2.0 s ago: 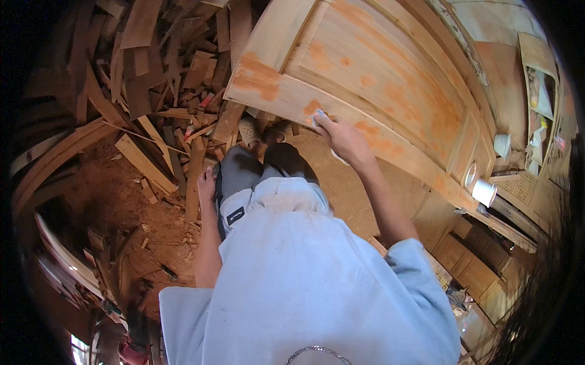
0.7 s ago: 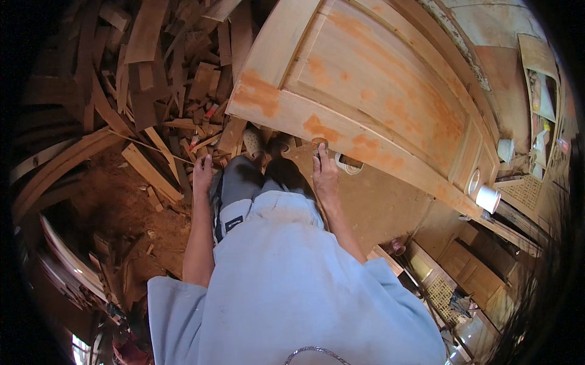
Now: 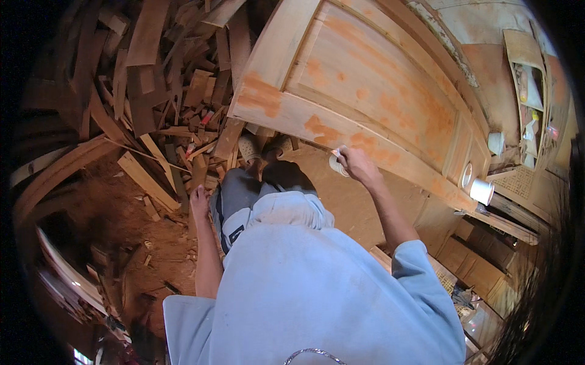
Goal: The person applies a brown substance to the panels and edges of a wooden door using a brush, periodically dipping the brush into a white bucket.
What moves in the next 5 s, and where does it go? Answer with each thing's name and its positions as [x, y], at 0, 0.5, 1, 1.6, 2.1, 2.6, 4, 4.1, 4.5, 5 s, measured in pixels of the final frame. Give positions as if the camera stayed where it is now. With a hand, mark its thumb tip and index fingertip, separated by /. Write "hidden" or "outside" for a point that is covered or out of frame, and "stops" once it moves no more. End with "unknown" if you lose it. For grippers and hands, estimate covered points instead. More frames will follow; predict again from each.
metal putty knife: [342, 155] [326, 152] [329, 147] [312, 145] [308, 140] [310, 141] [342, 123] [334, 96] [325, 83] [306, 77]
left hand: [198, 184]/[203, 187] [196, 188]/[200, 191] [196, 182]/[200, 184] [194, 183]/[197, 186] [198, 180]/[201, 183] [201, 189]/[205, 193] [208, 123]/[215, 122] [208, 121]/[213, 118] [215, 122]/[216, 113] [218, 120]/[216, 114]
right hand: [336, 156]/[337, 148] [323, 161]/[326, 148] [324, 150]/[326, 147] [307, 154]/[311, 139] [305, 146]/[307, 140] [308, 150]/[312, 141] [346, 110]/[338, 105] [335, 101]/[334, 92] [323, 93]/[325, 72] [310, 87]/[306, 67]

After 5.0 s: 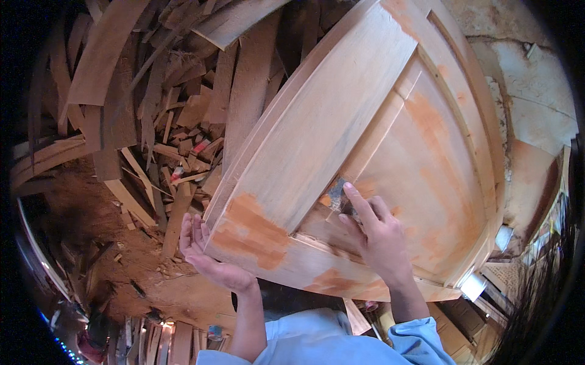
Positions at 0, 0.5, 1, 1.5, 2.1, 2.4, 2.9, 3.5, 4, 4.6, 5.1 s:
metal putty knife: [344, 202] [351, 197] [379, 210] [365, 201] [354, 198] [353, 197] [358, 199] [354, 195] [357, 194] [369, 212] [357, 199]
left hand: [183, 257]/[187, 222] [191, 253]/[193, 218] [198, 246]/[200, 214] [196, 248]/[201, 217] [195, 246]/[202, 218] [194, 246]/[202, 218] [195, 244]/[203, 217] [195, 244]/[204, 219] [197, 240]/[204, 215] [196, 241]/[204, 215] [194, 242]/[198, 216]
right hand: [344, 221]/[349, 185] [351, 213]/[353, 184] [382, 196]/[373, 210] [360, 192]/[366, 211] [362, 220]/[354, 188] [355, 219]/[342, 189] [368, 223]/[348, 193] [355, 216]/[340, 187] [368, 222]/[349, 189] [368, 205]/[371, 220] [355, 197]/[364, 213]

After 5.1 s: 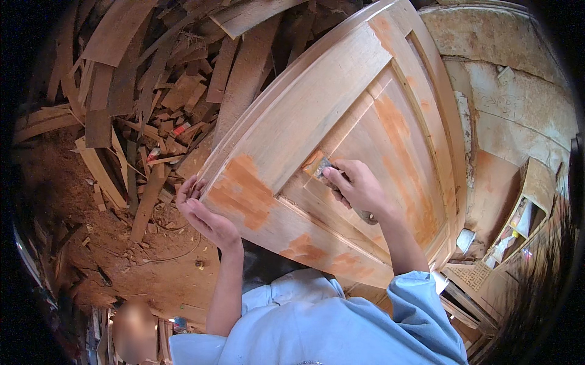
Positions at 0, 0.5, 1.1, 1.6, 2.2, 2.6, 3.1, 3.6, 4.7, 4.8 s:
metal putty knife: [330, 173] [346, 174] [326, 170] [325, 167] [348, 180] [331, 174] [368, 164] [373, 101] [383, 101] [382, 101]
right hand: [329, 171]/[335, 186] [348, 187]/[342, 163] [328, 195]/[317, 169] [329, 191]/[318, 163] [349, 180]/[344, 177] [335, 174]/[341, 188] [368, 165]/[355, 164] [381, 119]/[376, 96] [394, 117]/[384, 99] [393, 118]/[383, 100]

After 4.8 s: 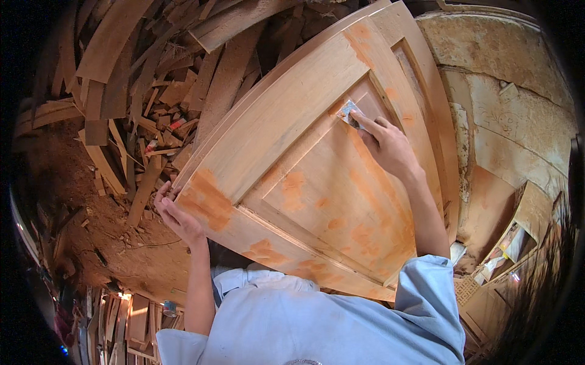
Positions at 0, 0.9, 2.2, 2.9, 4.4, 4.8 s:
metal putty knife: [353, 116] [378, 138] [362, 114] [359, 115] [359, 116] [353, 118]
right hand: [363, 134]/[355, 115] [383, 154]/[381, 131] [362, 123]/[371, 114] [359, 125]/[365, 113] [365, 130]/[358, 110] [359, 133]/[354, 116]

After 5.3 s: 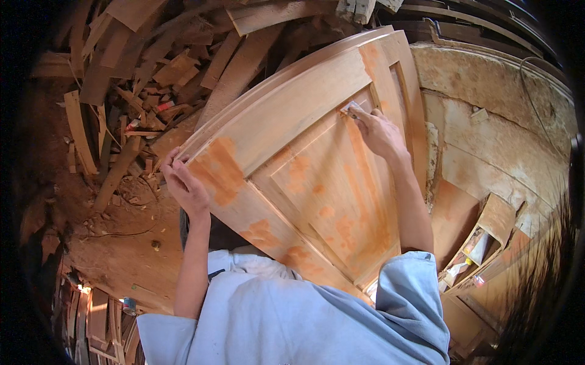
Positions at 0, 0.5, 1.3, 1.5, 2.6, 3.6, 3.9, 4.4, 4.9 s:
right hand: [361, 123]/[356, 109] [367, 124]/[362, 117] [362, 122]/[365, 116] [361, 120]/[366, 117] [362, 120]/[366, 115] [357, 128]/[363, 121] [354, 126]/[361, 114] [344, 117]/[352, 105] [347, 125]/[354, 112]

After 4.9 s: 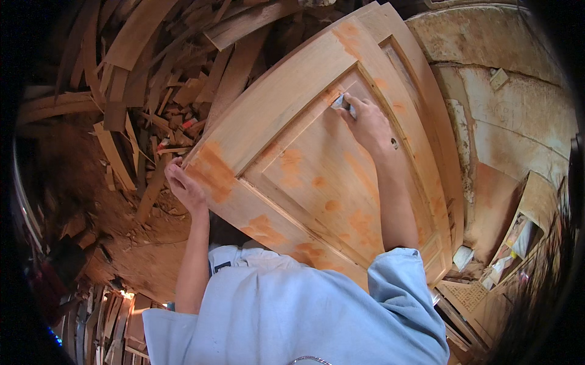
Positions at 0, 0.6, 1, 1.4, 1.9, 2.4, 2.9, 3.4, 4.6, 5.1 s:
metal putty knife: [346, 105] [364, 114] [342, 99] [337, 98] [340, 99] [342, 97] [343, 99] [345, 103] [359, 97] [356, 98]
left hand: [173, 166]/[180, 159] [175, 164]/[182, 160] [174, 163]/[182, 159] [174, 164]/[181, 159] [175, 163]/[182, 157] [176, 163]/[184, 159] [177, 164]/[182, 157] [180, 162]/[185, 157] stops
right hand: [341, 112]/[349, 97] [358, 111]/[360, 100] [352, 120]/[342, 97] [348, 123]/[335, 98] [352, 117]/[340, 98] [353, 116]/[340, 100] [355, 121]/[340, 103] [359, 118]/[345, 104] [359, 102]/[366, 98] [360, 100]/[365, 101]

